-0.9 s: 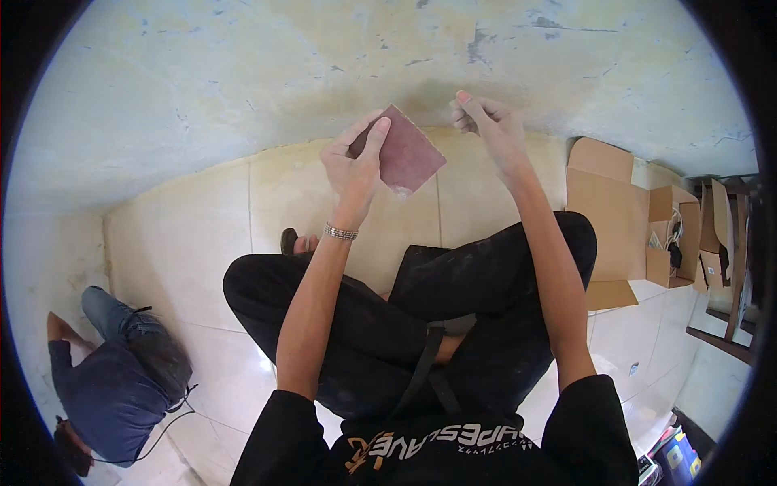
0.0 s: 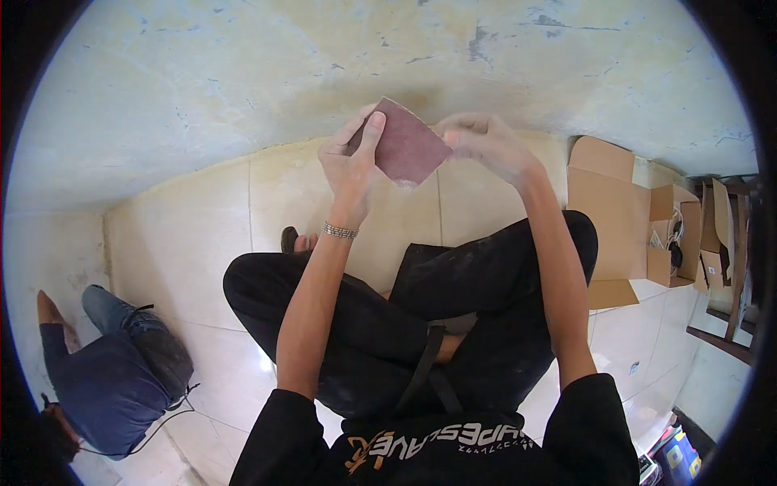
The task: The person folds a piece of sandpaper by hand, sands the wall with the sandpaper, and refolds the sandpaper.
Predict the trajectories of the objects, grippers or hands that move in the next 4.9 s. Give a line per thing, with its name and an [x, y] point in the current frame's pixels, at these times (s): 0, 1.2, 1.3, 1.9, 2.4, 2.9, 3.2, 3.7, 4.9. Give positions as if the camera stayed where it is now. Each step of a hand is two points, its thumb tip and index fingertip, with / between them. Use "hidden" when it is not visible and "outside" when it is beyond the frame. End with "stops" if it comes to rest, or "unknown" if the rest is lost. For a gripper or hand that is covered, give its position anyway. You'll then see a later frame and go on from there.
maroon sandpaper piece: [404, 143] [402, 119] [402, 119] [402, 119] [404, 121] [406, 122] [399, 120] [401, 119] [420, 145]
left hand: [380, 116]/[374, 107] [393, 122]/[385, 122] [392, 122]/[384, 122] [393, 122]/[385, 124] [396, 124]/[384, 121] [398, 125]/[386, 122] [393, 124]/[382, 123] [393, 123]/[382, 119] [420, 150]/[410, 117]
right hand: [446, 127]/[440, 138] [446, 115]/[443, 114] [451, 110]/[446, 111] [466, 99]/[461, 119] [452, 112]/[448, 112] [452, 112]/[448, 115] [459, 113]/[456, 115] [485, 95]/[485, 117] [442, 129]/[432, 114]

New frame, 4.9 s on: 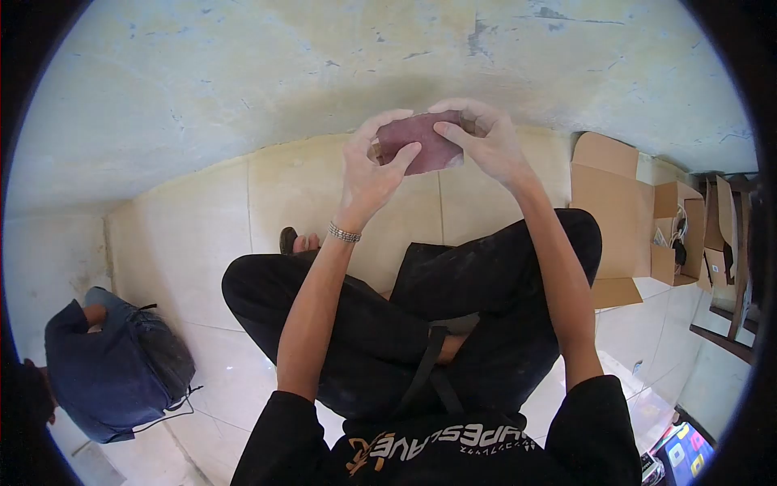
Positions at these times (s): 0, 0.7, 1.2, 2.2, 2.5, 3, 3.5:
maroon sandpaper piece: [419, 142] [414, 146] [412, 145] [415, 145] [414, 141] [419, 166] [420, 153]
left hand: [419, 148]/[408, 114] [410, 136]/[404, 121] [407, 135]/[402, 122] [411, 139]/[404, 123] [406, 138]/[405, 125] [414, 169]/[437, 165] [418, 151]/[395, 117]
right hand: [441, 126]/[431, 110] [438, 129]/[435, 112] [442, 123]/[438, 109] [475, 85]/[469, 103] [449, 102]/[433, 126] [449, 157]/[435, 142] [453, 172]/[434, 156]

